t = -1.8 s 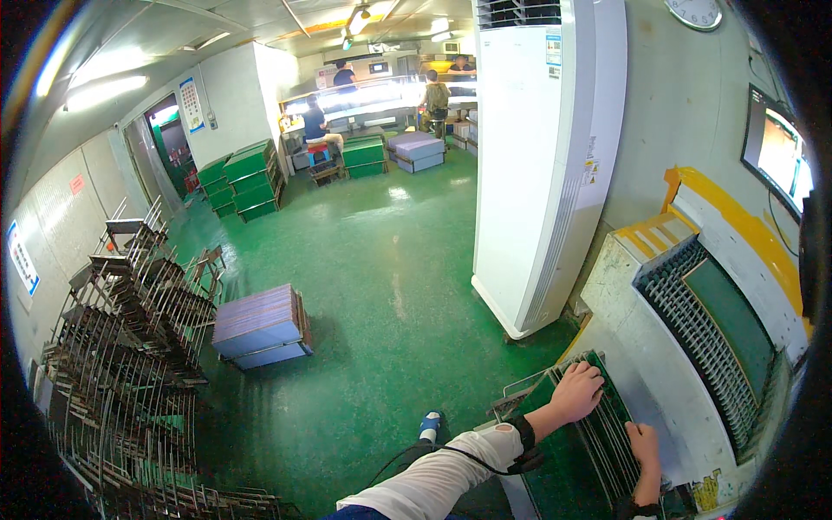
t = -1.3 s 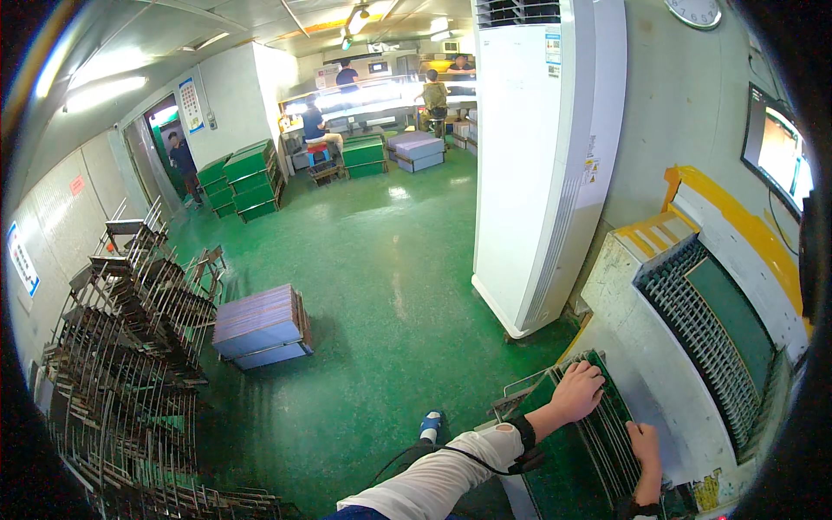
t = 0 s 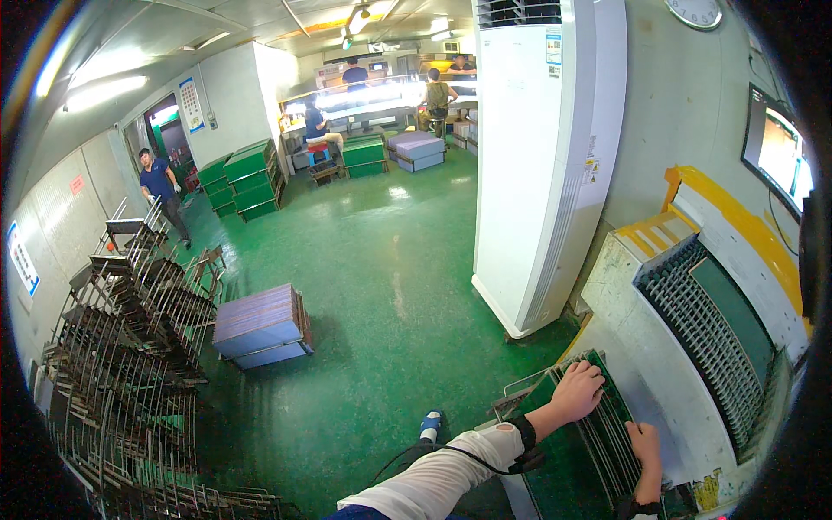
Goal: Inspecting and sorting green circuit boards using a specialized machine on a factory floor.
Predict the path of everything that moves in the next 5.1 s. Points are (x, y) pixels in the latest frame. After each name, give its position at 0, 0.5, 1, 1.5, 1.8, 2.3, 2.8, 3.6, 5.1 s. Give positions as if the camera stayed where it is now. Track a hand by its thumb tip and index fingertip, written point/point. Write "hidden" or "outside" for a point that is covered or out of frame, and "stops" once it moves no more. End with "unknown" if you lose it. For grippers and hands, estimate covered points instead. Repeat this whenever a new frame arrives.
green circuit board: hidden hidden hidden hidden hidden hidden (620, 412) (721, 335) (721, 338)
right hand: (629, 424)/(638, 438) (629, 424)/(637, 436) (629, 424)/(636, 436) (628, 423)/(637, 435) (628, 423)/(635, 434) (628, 423)/(638, 435) (627, 434)/(634, 435) (777, 348)/(774, 346) (688, 366)/(701, 358)

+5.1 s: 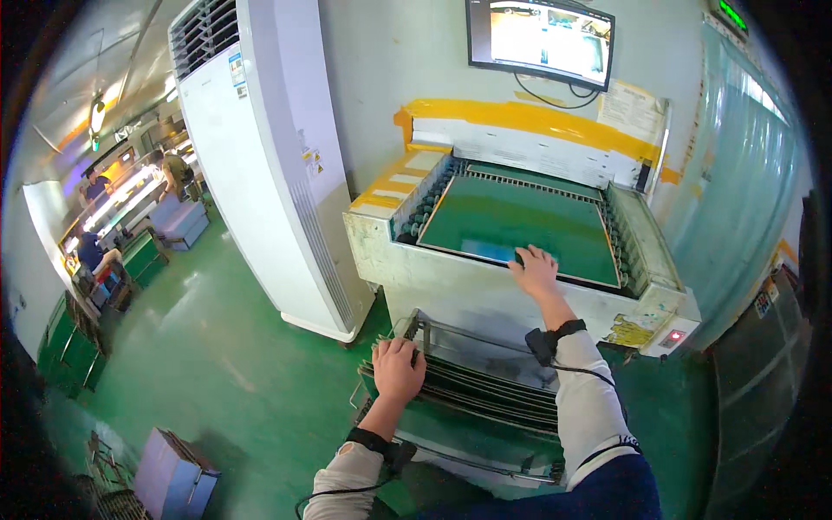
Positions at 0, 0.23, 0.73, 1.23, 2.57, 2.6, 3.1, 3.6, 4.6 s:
green circuit board: (520, 226) (521, 221) (506, 216) stops
right hand: (508, 266)/(518, 250) (512, 259)/(521, 244) (508, 254)/(515, 248) (485, 367)/(494, 366) (501, 348)/(519, 354) stops

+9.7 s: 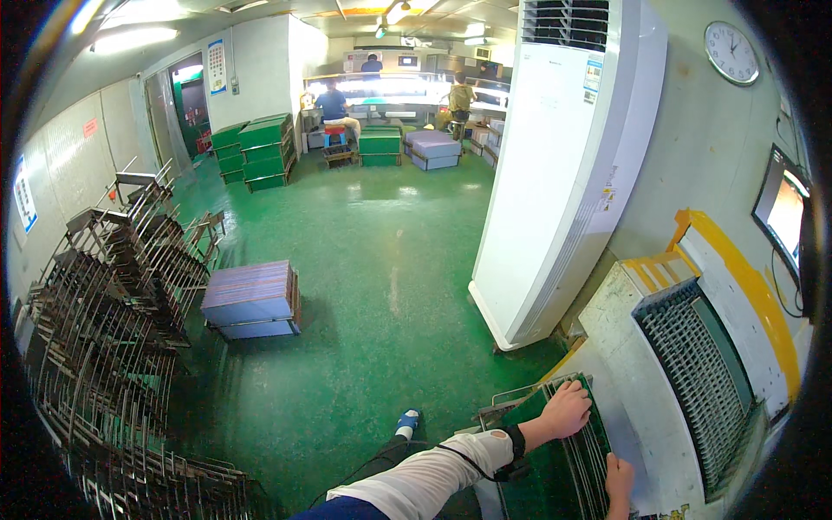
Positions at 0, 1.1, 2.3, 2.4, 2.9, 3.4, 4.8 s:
green circuit board: hidden (599, 415) (718, 389) (716, 389) (716, 366) stops
right hand: (612, 456)/(614, 472) (612, 455)/(620, 461) (708, 427)/(706, 431) (703, 426)/(699, 430) (696, 402)/(683, 403) (680, 404)/(692, 398) (610, 462)/(609, 474)

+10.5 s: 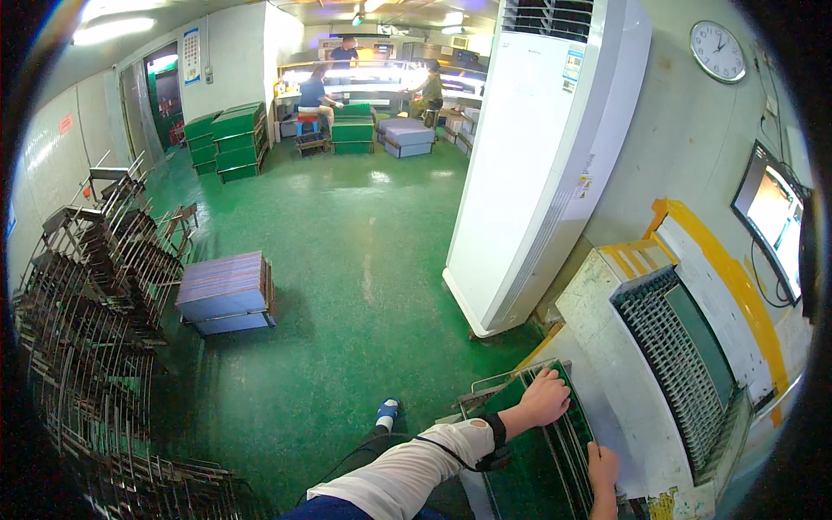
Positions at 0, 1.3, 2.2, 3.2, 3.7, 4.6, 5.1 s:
green circuit board: hidden (581, 414) (729, 350) (684, 369) stops
right hand: (591, 444)/(596, 459) (589, 451)/(597, 457) (765, 390)/(762, 387) (666, 398)/(651, 402) (657, 394)/(670, 390) (601, 441)/(603, 438) (588, 459)/(584, 468)

